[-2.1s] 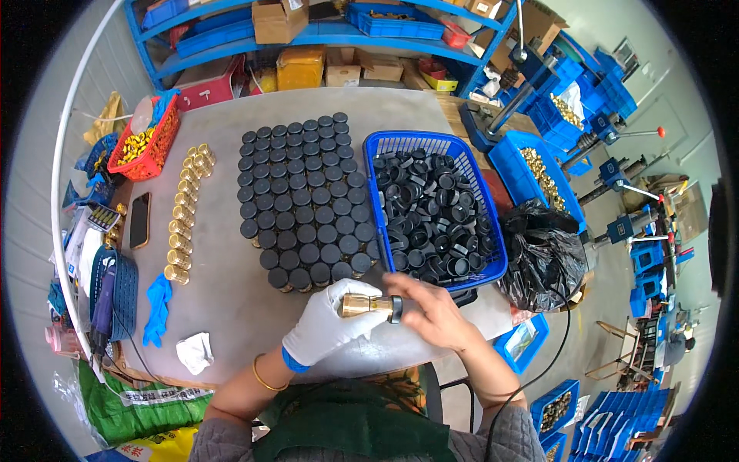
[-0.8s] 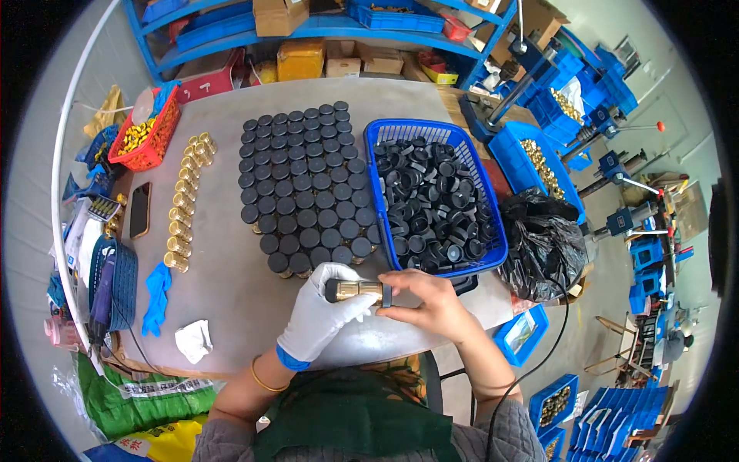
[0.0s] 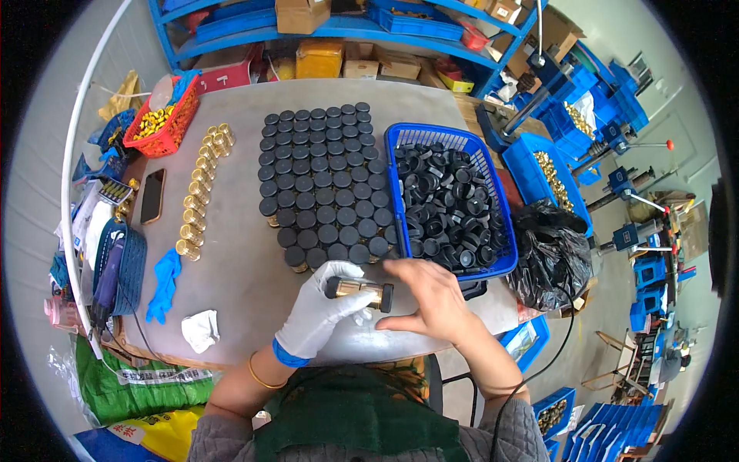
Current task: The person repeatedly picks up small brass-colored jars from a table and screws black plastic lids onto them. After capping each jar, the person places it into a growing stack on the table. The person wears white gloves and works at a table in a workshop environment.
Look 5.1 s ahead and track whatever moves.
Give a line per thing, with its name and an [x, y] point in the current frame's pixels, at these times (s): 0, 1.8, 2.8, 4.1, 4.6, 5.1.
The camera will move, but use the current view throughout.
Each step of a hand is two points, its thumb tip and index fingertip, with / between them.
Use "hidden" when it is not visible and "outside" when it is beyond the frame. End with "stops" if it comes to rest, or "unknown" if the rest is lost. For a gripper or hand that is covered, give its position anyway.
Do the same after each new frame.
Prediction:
brass jar: [358, 291] [270, 237] stops
black plastic lid: [386, 298] [266, 226] stops
brass jar: [226, 134] [226, 134] [251, 160] [360, 292] [350, 293] [364, 310]
left hand: [370, 298]/[360, 276] [74, 223]/[42, 187] [246, 156]/[245, 155] [372, 288]/[375, 286] [365, 296]/[364, 281] [381, 314]/[379, 303]
right hand: [378, 316]/[390, 280] [539, 293]/[542, 252] [429, 202]/[435, 180] [383, 330]/[389, 296] [382, 323]/[390, 288] [402, 328]/[396, 299]

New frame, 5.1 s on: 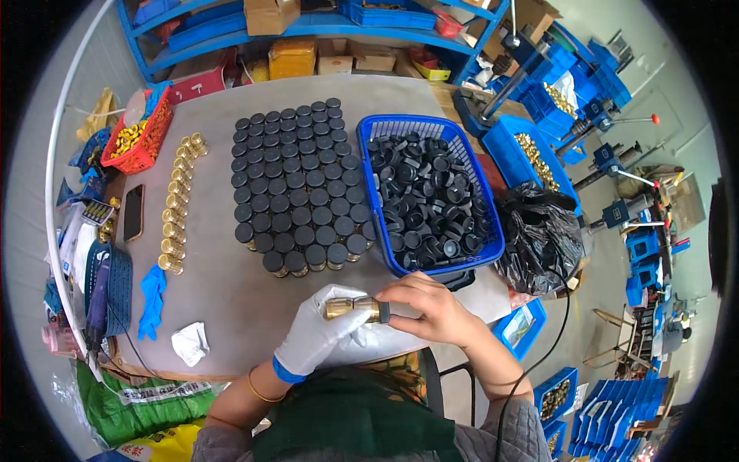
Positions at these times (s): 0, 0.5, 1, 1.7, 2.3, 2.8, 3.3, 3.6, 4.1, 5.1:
brass jar: [350, 308] [359, 302] [355, 308] [361, 318] [356, 288] [358, 297] [355, 301] [354, 302] [353, 304] [281, 305]
black plastic lid: [383, 312] [394, 301] [388, 313] [394, 320] [354, 269] [330, 298] [328, 294] [326, 302] [323, 308] [258, 314]
black plastic lid: hidden hidden hidden hidden hidden [387, 296] [381, 310] [384, 302] [385, 304] [304, 292]
left hand: [366, 312]/[364, 300] [374, 306]/[371, 291] [371, 309]/[370, 303] [378, 331]/[374, 307] [368, 298]/[355, 256] [366, 301]/[353, 287] [362, 303]/[352, 287] [366, 308]/[354, 291] [363, 313]/[351, 288] [293, 309]/[270, 272]
right hand: [389, 324]/[380, 296] [393, 321]/[392, 287] [393, 320]/[388, 293] [392, 322]/[398, 313] [425, 237]/[418, 222] [384, 319]/[380, 280] [380, 326]/[381, 294] [384, 329]/[386, 291] [383, 328]/[380, 291] [379, 269]/[382, 271]

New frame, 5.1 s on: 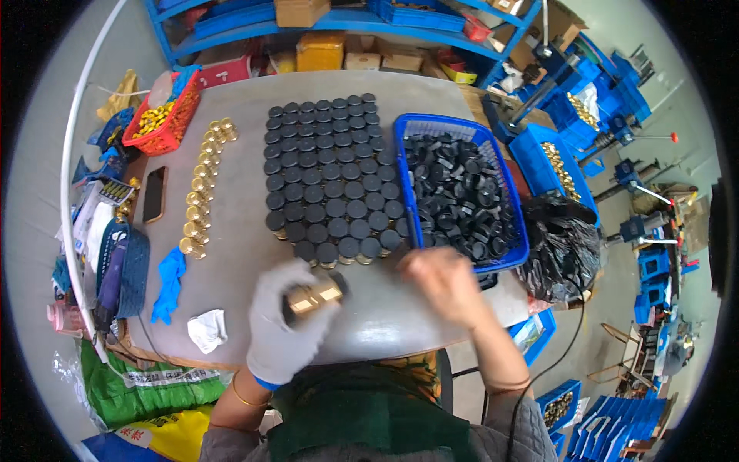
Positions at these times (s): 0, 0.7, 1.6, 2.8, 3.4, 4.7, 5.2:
brass jar: [312, 298] [283, 250] stops
black plastic lid: [337, 286] [279, 238] stops
brass jar: [229, 128] [227, 127] [374, 286] [376, 309] [377, 311] [376, 299] [370, 304]
black plastic lid: hidden [447, 239] [405, 292] [397, 316] [410, 321] [349, 285] [341, 301]
black plastic lid: hidden hidden hidden hidden hidden [416, 297] [400, 307]
left hand: [323, 303]/[305, 264] [235, 147]/[226, 120] [381, 292]/[382, 278] [363, 290]/[365, 290] [390, 316]/[389, 308] [378, 305]/[365, 274] [379, 313]/[363, 292]
right hand: [411, 268]/[413, 270] [439, 248]/[451, 226] [397, 313]/[397, 273] [390, 339]/[396, 303] [406, 332]/[409, 304] [409, 314]/[407, 267] [396, 328]/[402, 294]

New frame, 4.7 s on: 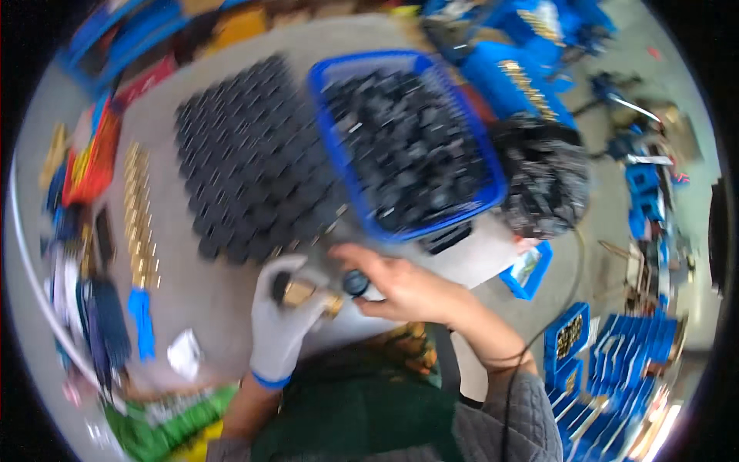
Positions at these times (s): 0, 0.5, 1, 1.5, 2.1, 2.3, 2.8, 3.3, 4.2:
brass jar: [311, 297] [306, 305] [311, 310] [313, 313] [278, 333] [305, 353] [218, 289] [226, 284] [226, 284]
black plastic lid: [281, 288] [279, 307] hidden hidden hidden [277, 359] hidden hidden hidden
black plastic lid: [356, 283] [335, 304] [344, 311] [335, 305] [322, 342] [335, 341] [207, 281] stops
brass jar: [146, 280] [146, 280] [146, 280] [146, 280] [146, 280] [146, 280] [146, 280] [146, 280] [309, 297]
black plastic lid: hidden hidden hidden hidden hidden hidden [398, 203] [390, 214] [343, 283]
left hand: [320, 299]/[295, 268] [322, 309]/[298, 290] [309, 296]/[297, 280] [303, 303]/[296, 288] [295, 324]/[286, 304] [311, 353]/[287, 332] [233, 277]/[182, 252] [155, 284]/[120, 270] [315, 300]/[313, 285]
right hand: [359, 298]/[337, 248] [346, 322]/[337, 285] [326, 324]/[327, 282] [321, 327]/[320, 285] [308, 339]/[315, 306] [318, 310]/[327, 338] [391, 218]/[394, 199] [388, 207]/[374, 198] [348, 304]/[330, 263]

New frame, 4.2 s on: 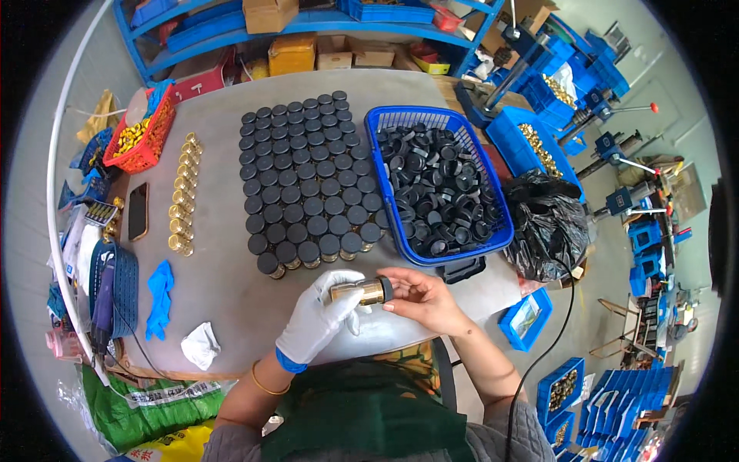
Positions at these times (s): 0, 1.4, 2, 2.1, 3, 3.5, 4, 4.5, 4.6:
brass jar: [356, 293] [368, 311] [375, 307] [373, 311] [360, 309] [352, 307] [344, 314] [355, 301] [351, 305]
black plastic lid: [385, 289] [397, 316] [404, 309] [402, 313] [380, 306] [367, 301] [349, 299] [326, 300] [323, 307]
left hand: [362, 296]/[359, 287] [382, 315]/[379, 307] [388, 318]/[385, 300] [388, 321]/[384, 302] [372, 297]/[373, 295] [361, 306]/[354, 287] [359, 311]/[351, 270] [362, 305]/[350, 290] [361, 310]/[347, 294]
right hand: [385, 307]/[377, 271] [395, 328]/[399, 310] [399, 326]/[403, 307] [396, 323]/[402, 311] [378, 318]/[381, 286] [383, 269]/[398, 280] [420, 231]/[437, 221] [379, 322]/[382, 279] [379, 325]/[378, 278]

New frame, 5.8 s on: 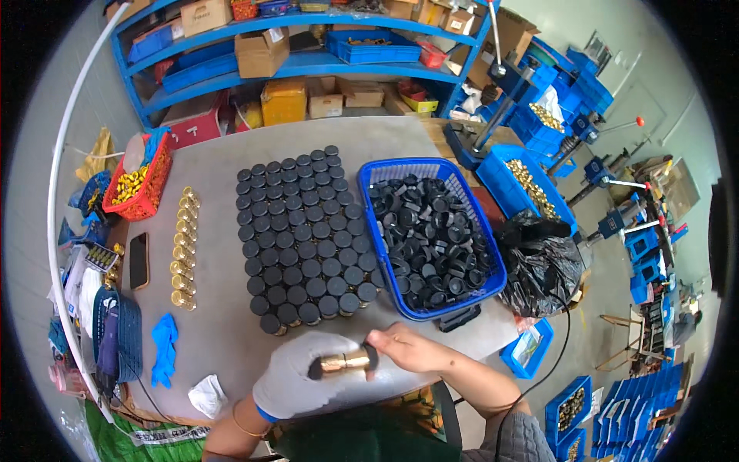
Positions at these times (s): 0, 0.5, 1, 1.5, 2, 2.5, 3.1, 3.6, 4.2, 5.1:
brass jar: [343, 363] [230, 192] stops
black plastic lid: [371, 356] [228, 182] stops
brass jar: [182, 299] [182, 299] [182, 299] [191, 317] [358, 356] [359, 352] [360, 361] [363, 361] [383, 373] [367, 342]
black plastic lid: hidden hidden [422, 264] [399, 312] [387, 354] [391, 356] [393, 366] [394, 368] [412, 365] [341, 344]
left hand: [348, 374]/[337, 346] [234, 193]/[227, 173] [194, 259]/[159, 228] [205, 320]/[190, 304] [365, 357]/[364, 348] [372, 357]/[370, 351] [375, 361]/[375, 357] [378, 363]/[378, 359] [396, 384]/[389, 360] [374, 343]/[364, 331]
right hand: [370, 340]/[368, 349] [401, 270]/[406, 264] [413, 264]/[423, 259] [388, 324]/[398, 297] [383, 375]/[381, 340] [388, 377]/[388, 348] [398, 376]/[390, 355] [401, 379]/[397, 356] [403, 361]/[409, 359] [401, 328]/[379, 315]

